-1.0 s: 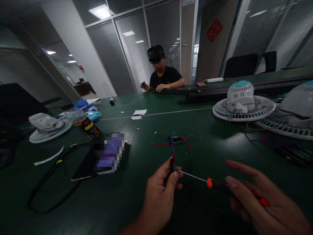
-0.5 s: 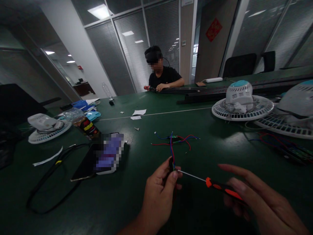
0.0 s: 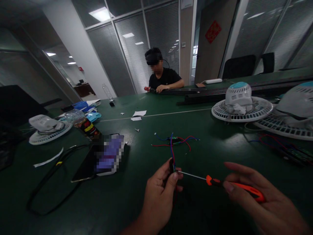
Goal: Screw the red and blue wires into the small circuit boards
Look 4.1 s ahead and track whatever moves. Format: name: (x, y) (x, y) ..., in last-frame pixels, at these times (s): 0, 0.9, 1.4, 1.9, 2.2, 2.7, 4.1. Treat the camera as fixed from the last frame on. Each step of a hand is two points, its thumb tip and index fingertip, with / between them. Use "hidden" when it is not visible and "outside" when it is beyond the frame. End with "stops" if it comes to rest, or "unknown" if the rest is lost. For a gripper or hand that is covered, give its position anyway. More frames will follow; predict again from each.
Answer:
orange and black screwdriver: (221, 184) hidden hidden hidden (218, 185) (210, 169) (191, 167)
left hand: (178, 173)/(176, 159) (177, 172)/(175, 159) (178, 172)/(176, 159) (177, 172)/(175, 160) (178, 172)/(175, 159) (179, 172)/(178, 169) (179, 172)/(179, 169)

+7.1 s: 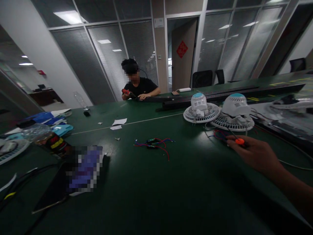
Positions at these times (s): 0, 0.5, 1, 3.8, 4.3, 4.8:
orange and black screwdriver: (240, 142) (226, 139) (219, 142) hidden (189, 168) (189, 167)
small circuit board with red and blue wires: (221, 137) hidden hidden (159, 171) (163, 172) (163, 173)
right hand: (229, 143)/(229, 139) (227, 140)/(226, 137) (218, 143)/(220, 144) unknown

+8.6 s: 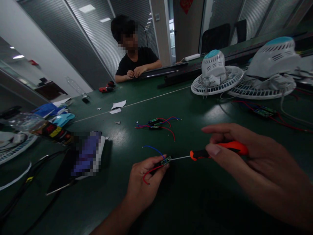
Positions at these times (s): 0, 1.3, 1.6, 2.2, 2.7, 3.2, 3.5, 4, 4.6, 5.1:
orange and black screwdriver: (205, 153) (205, 153) (205, 154) (206, 154) (206, 154) (206, 154) (206, 155) (206, 155) (205, 154) (202, 135)
small circuit board with red and blue wires: (165, 161) (165, 161) (165, 161) (165, 161) (165, 162) (165, 161) (165, 161) (165, 161) (164, 161) (157, 154)
left hand: (167, 167)/(168, 159) (167, 167)/(168, 160) (167, 166)/(168, 159) (166, 167)/(168, 160) (167, 166)/(168, 159) (167, 167)/(168, 160) (166, 167)/(168, 160) (167, 166)/(168, 159) (166, 167)/(168, 160) (162, 157)/(160, 151)
right hand: (211, 143)/(204, 133) (214, 147)/(210, 128) (215, 137)/(202, 136) (212, 139)/(202, 142) (213, 144)/(202, 136) (212, 145)/(204, 135) (210, 143)/(205, 133) (212, 142)/(201, 140) (213, 146)/(205, 132) (212, 130)/(209, 138)

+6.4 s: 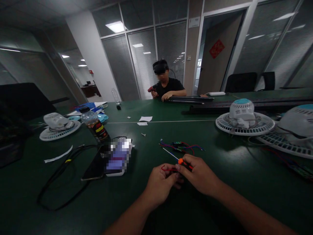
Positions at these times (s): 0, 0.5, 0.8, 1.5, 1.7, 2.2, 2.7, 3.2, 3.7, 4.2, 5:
orange and black screwdriver: (181, 162) (185, 160) (188, 161) (200, 189) (199, 193) (201, 193) (201, 193) (200, 193) (202, 190) (209, 176) (213, 187)
left hand: (183, 174)/(181, 171) (182, 174)/(182, 170) (175, 166)/(177, 165) (168, 161)/(173, 161) (169, 161)/(173, 161) (171, 161)/(174, 162) (171, 162)/(174, 161) (171, 162)/(174, 162) (174, 163)/(175, 162) (178, 168)/(176, 165) (180, 173)/(179, 164)
right hand: (178, 165)/(182, 172) (179, 163)/(181, 169) (181, 161)/(183, 170) (204, 195)/(192, 182) (202, 198)/(187, 184) (203, 196)/(190, 183) (202, 196)/(189, 183) (203, 197)/(189, 184) (204, 182)/(198, 183) (220, 169)/(215, 171) (228, 178)/(214, 180)

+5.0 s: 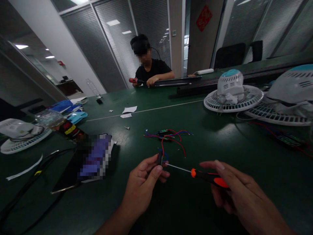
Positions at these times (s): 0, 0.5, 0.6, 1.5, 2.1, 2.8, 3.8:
right hand: (215, 164)/(201, 166) (211, 164)/(202, 161) (209, 165)/(205, 158) (215, 159)/(202, 159) (211, 161)/(204, 157) (208, 166)/(206, 154) (203, 168)/(199, 161)

